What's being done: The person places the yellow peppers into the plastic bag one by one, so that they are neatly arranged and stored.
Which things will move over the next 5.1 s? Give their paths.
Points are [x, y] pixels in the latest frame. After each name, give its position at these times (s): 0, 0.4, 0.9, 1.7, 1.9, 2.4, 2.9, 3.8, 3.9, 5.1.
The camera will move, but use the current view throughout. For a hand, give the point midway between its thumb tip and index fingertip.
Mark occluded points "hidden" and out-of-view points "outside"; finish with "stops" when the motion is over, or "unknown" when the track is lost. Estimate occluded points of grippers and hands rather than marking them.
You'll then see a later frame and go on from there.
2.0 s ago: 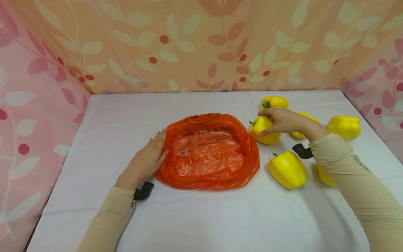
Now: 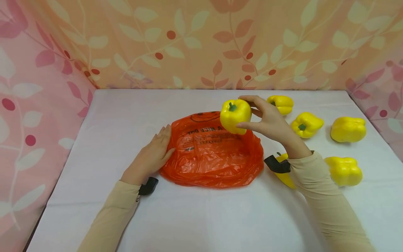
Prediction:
yellow bell pepper: [236, 116] [216, 118] [199, 123] [188, 132] stops
right hand: [238, 111] [219, 114] [200, 119] [191, 129] [191, 129] [191, 128] [191, 128] [197, 125] [200, 125] [270, 134]

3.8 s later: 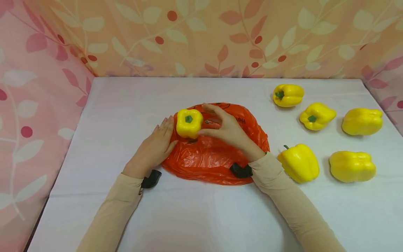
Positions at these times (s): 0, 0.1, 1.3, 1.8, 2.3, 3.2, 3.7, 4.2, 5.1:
yellow bell pepper: [300, 163] [300, 163] [300, 163] [300, 163] [300, 163] [296, 161] [293, 152] [293, 151] [260, 132]
right hand: [200, 118] [203, 118] [279, 128] [293, 138] [295, 143] [291, 150] [291, 142] [293, 141] [257, 127]

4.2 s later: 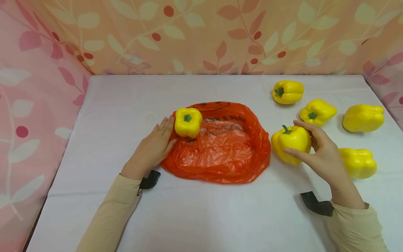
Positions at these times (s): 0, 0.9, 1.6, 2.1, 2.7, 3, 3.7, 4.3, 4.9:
yellow bell pepper: [291, 145] [257, 128] [227, 123] [221, 123] [225, 124] [231, 123] [219, 123] [215, 120] [214, 118]
right hand: [291, 136] [255, 122] [225, 119] [220, 120] [227, 121] [235, 121] [224, 123] [220, 118] [221, 116]

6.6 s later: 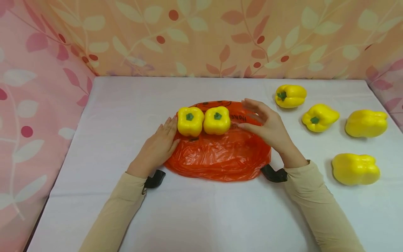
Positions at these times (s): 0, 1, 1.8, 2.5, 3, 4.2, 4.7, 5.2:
yellow bell pepper: [291, 96] [291, 96] [291, 96] [290, 97] [291, 98] [287, 99] [276, 98] [274, 99]
right hand: [242, 112] [280, 98] [294, 88] [293, 95] [294, 96] [292, 94] [285, 95] [281, 93]

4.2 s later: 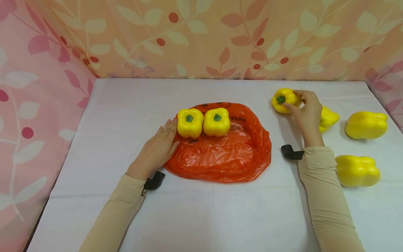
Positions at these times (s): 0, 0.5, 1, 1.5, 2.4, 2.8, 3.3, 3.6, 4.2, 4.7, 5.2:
yellow bell pepper: [286, 101] [275, 100] [273, 101] [274, 101] [273, 96] [269, 94] [261, 100] [256, 105] [249, 112] [244, 116] [243, 119]
right hand: [291, 95] [284, 96] [281, 94] [278, 97] [278, 93] [275, 92] [266, 98] [262, 103] [254, 109] [249, 113] [246, 119]

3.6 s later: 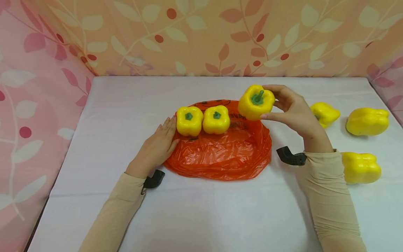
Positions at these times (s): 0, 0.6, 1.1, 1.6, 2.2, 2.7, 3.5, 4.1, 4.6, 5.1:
yellow bell pepper: [256, 102] [249, 109] [244, 113] [242, 117] stops
right hand: [262, 101] [254, 107] [249, 111] [246, 116] [245, 118] [246, 117] [256, 116] [326, 122] [397, 140] [402, 155]

